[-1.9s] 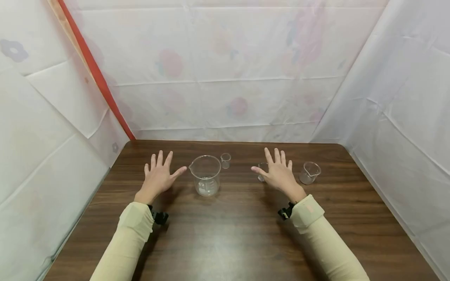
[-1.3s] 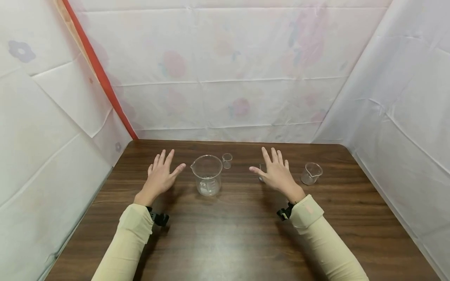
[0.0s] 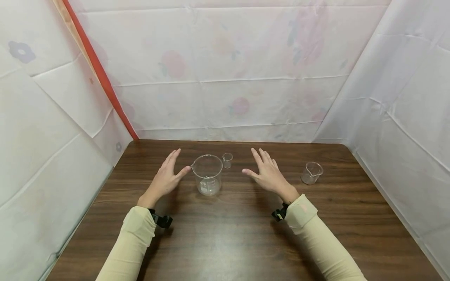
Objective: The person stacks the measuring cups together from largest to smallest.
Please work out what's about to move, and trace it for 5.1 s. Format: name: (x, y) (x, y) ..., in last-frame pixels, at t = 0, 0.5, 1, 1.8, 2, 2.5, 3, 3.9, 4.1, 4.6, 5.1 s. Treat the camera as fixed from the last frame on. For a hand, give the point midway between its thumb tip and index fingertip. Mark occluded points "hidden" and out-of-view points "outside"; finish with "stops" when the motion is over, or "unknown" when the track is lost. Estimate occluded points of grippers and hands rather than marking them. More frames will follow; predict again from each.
left hand: (178, 158) (181, 159) (185, 162) (191, 166) (192, 167) (193, 169) (194, 169) (196, 169) stops

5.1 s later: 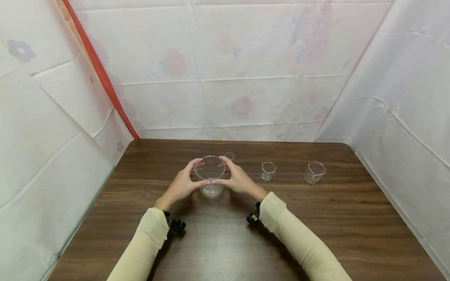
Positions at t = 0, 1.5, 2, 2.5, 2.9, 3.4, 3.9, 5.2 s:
large glass beaker: (210, 176) (227, 186) (241, 196) (248, 204) (249, 207) stops
left hand: (200, 171) (218, 183) (232, 193) (239, 203) stops
right hand: (210, 169) (227, 181) (242, 191) (250, 199) (251, 203) stops

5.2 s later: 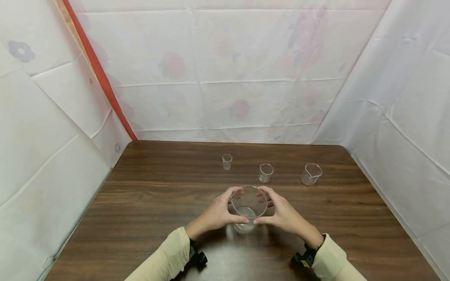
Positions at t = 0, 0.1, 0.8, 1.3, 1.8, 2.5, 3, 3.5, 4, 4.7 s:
right hand: (250, 205) (250, 205) (259, 201) (267, 193) (275, 182) (281, 171) (290, 170) (295, 172) (302, 171) (306, 172)

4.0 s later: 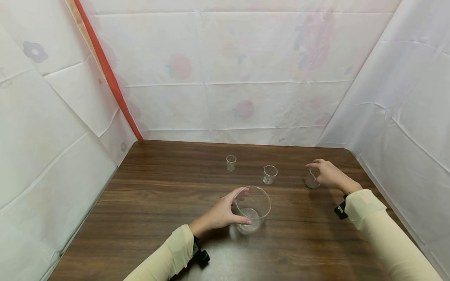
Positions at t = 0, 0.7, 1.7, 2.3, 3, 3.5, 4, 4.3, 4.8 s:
medium glass beaker: (314, 177) (313, 178) (313, 180) (313, 178) (311, 174) (310, 172) (308, 170) (306, 169) (303, 167)
right hand: (307, 173) (311, 174) (307, 175) (306, 174) (304, 170) (303, 166) (301, 165) (298, 164) (296, 164)

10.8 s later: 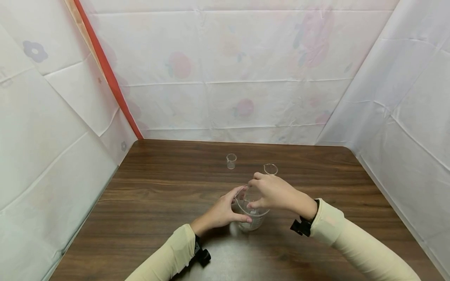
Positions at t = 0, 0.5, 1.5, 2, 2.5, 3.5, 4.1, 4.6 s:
medium glass beaker: (253, 201) (252, 204) (250, 209) (249, 211) stops
right hand: (244, 199) (242, 201) (241, 206) (238, 209) (240, 210) (239, 205) (237, 199) (240, 195)

